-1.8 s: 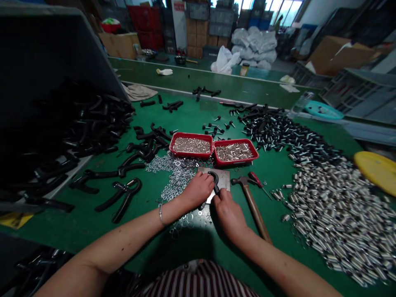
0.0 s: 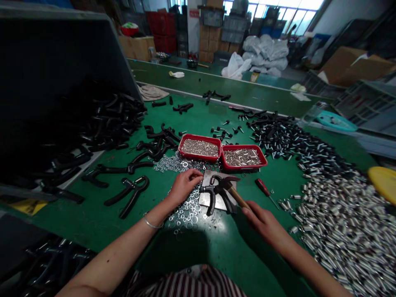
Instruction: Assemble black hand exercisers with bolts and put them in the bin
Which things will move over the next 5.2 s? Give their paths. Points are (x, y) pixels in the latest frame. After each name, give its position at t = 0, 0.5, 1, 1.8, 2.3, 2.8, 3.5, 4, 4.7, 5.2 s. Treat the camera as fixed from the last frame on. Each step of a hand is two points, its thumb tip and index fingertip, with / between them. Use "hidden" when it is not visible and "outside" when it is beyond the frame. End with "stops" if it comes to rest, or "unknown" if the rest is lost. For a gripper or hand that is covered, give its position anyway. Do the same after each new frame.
wooden-handled claw hammer: (251, 212) (267, 218) (347, 230) (246, 189) (248, 213) (256, 226) (260, 229) (256, 230) stops
black hand exerciser: (218, 194) (218, 192) (218, 193) (219, 192) (218, 193) (128, 191) (133, 192) stops
silver coil spring: hidden hidden hidden hidden hidden hidden hidden (293, 199) (240, 219) (232, 203)
left hand: (203, 178)/(203, 176) (212, 174)/(214, 175) (214, 175)/(214, 176) (216, 194)/(217, 189) (214, 197)/(210, 195) (123, 193)/(125, 187) (168, 188)/(171, 189) (190, 197)/(190, 193) (240, 222)/(237, 214) (221, 211)/(227, 207)
right hand: (242, 209)/(240, 212) (266, 203)/(258, 201) (354, 217)/(328, 208) (237, 185)/(236, 188) (245, 212)/(243, 216) (253, 231)/(251, 218) (263, 221)/(259, 212) (288, 203)/(288, 199) (247, 219)/(244, 220) (240, 204)/(237, 200)

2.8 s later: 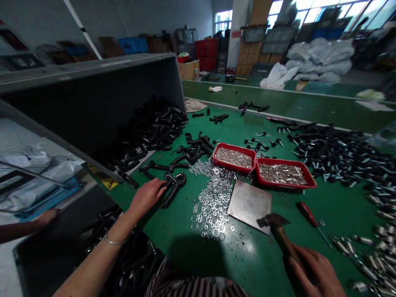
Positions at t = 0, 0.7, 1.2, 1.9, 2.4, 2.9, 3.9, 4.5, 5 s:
wooden-handled claw hammer: (296, 260) (302, 267) (298, 266) stops
black exerciser handle with adjustment slot: (178, 166) (178, 166) (178, 166) (178, 166) (178, 166) (184, 164) (249, 205) (249, 201) (251, 195)
silver coil spring: hidden hidden (358, 241) (277, 242) (268, 221) (286, 209) (272, 208) (253, 185) (251, 184)
left hand: (166, 187)/(167, 182) (200, 191)/(202, 192) (220, 203)/(221, 200) (277, 244)/(273, 235) (255, 226)/(261, 224) (186, 164)/(186, 162) (258, 208)/(255, 200) (262, 194)/(260, 197) (259, 188)/(258, 191)
right hand: (291, 264)/(289, 247) (308, 256)/(301, 242) (348, 243)/(348, 239) (287, 244)/(282, 245) (277, 224)/(274, 219) (287, 210)/(288, 206) (273, 208)/(274, 206) (286, 197)/(282, 198) (274, 201)/(266, 197)

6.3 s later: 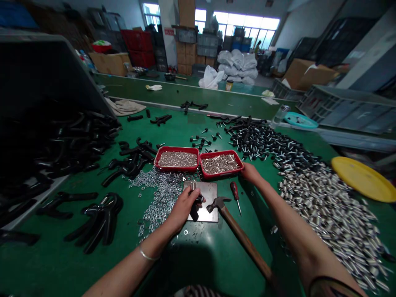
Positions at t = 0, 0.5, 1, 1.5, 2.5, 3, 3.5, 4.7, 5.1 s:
silver coil spring: (192, 186) (185, 184) (188, 184) (193, 186) (187, 188) (196, 191) (209, 197) stops
black-knobbed bolt: (243, 165) (241, 182) (204, 199) (201, 204) (199, 201) (201, 205) hidden hidden hidden
left hand: (199, 188)/(200, 193) (192, 186)/(193, 190) (194, 185)/(197, 188) (200, 190)/(200, 193) (193, 191)/(194, 192) (200, 193)/(202, 193) (212, 175)/(213, 176) (217, 162)/(219, 162) (208, 185)/(205, 187)
right hand: (239, 169)/(236, 165) (242, 176)/(242, 171) (208, 205)/(205, 199) (204, 204)/(204, 211) (198, 203)/(200, 203) (204, 203)/(203, 201) (238, 234)/(235, 222) (235, 224)/(237, 218) (237, 215)/(235, 223)

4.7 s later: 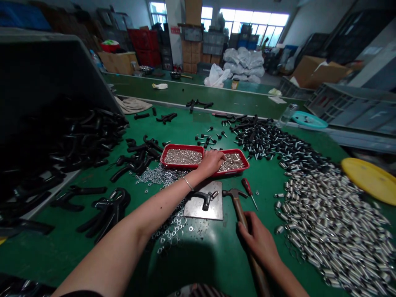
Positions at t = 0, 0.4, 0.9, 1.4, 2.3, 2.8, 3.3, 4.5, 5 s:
wooden-handled claw hammer: (247, 233) (252, 233) (253, 227) (248, 222) (247, 218) stops
black exerciser handle with adjustment slot: (202, 197) (206, 198) (207, 202) (207, 200) (205, 202) (220, 196) (249, 213) (215, 222) (214, 222)
black curved exerciser handle: hidden hidden hidden hidden hidden (140, 155) (122, 147) (206, 215) (207, 215)
silver coil spring: (214, 195) (214, 195) (214, 195) (214, 195) (218, 201) (237, 192) hidden (214, 197) (217, 198)
left hand: (224, 160)/(225, 161) (214, 183)/(211, 185) (215, 195)/(211, 192) (208, 212)/(211, 181) (208, 219)/(206, 189) (155, 158)/(162, 152) (123, 142)/(122, 142) (207, 197)/(207, 203) (207, 202)/(206, 200)
right hand: (241, 223)/(242, 218) (243, 214)/(240, 222) (243, 221)/(244, 224) (238, 208)/(237, 217) (217, 202)/(216, 201) (235, 195)/(236, 190) (262, 197)/(256, 198) (213, 199)/(215, 205) (212, 203)/(213, 208)

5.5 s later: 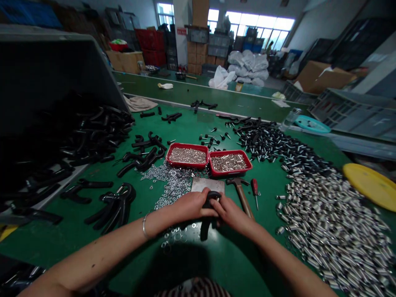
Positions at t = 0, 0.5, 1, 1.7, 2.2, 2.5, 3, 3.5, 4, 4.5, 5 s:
wooden-handled claw hammer: (251, 217) (251, 217) (251, 217) (251, 217) (251, 217) (256, 218) (248, 216) (257, 236) (244, 239) stops
red-handled screwdriver: (256, 191) (256, 191) (256, 191) (256, 191) (256, 191) (256, 191) (256, 191) (256, 191) (253, 189) (225, 180) (220, 180)
black exerciser handle with adjustment slot: (209, 216) (205, 204) (205, 204) (205, 204) (205, 204) (205, 205) (209, 203) (203, 201) (203, 206) (201, 201) (200, 201)
black curved exerciser handle: (206, 200) (200, 193) (200, 193) (200, 193) (205, 191) (207, 190) (205, 191) (204, 193) (215, 202) stops
silver coil spring: (216, 194) (212, 193) (212, 193) (212, 193) (212, 193) (212, 193) (209, 192) (206, 191) (202, 190) (206, 187) (206, 187)
left hand: (217, 215)/(211, 196) (220, 161)/(219, 163) (221, 160)/(221, 161) (200, 183)/(202, 183) (206, 191)/(204, 192) (209, 192)/(206, 193) (209, 206)/(207, 190) (205, 193)/(205, 177) (207, 204)/(203, 190) stops
right hand: (212, 200)/(211, 200) (226, 164)/(226, 165) (230, 157)/(226, 157) (219, 184)/(219, 188) (231, 191)/(235, 188) (243, 200)/(246, 198) (233, 203)/(228, 194) (247, 214)/(243, 217) (252, 189)/(257, 191) (222, 181)/(224, 182) (215, 182)/(218, 182)

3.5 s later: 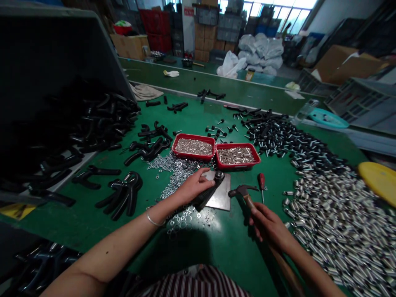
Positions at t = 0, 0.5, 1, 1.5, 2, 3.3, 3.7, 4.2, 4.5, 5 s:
wooden-handled claw hammer: (265, 229) (253, 233) stops
red-handled screwdriver: (262, 186) (260, 183) (232, 173) (227, 172) (222, 173) (215, 174) (251, 184) hidden hidden hidden
black curved exerciser handle: (209, 185) (220, 194) stops
left hand: (211, 185)/(211, 169) (213, 196)/(208, 181) (211, 193)/(210, 182) (211, 193)/(210, 182) (211, 194)/(209, 182) (211, 195)/(209, 182) (195, 158)/(198, 157) (183, 143)/(186, 143) (189, 143)/(189, 144) (198, 168)/(201, 168)
right hand: (253, 208)/(248, 210) (258, 183)/(263, 185) (230, 174)/(230, 174) (222, 174)/(224, 174) (217, 176)/(220, 176) (214, 179)/(216, 178) (252, 184)/(255, 184) (206, 149)/(207, 151) stops

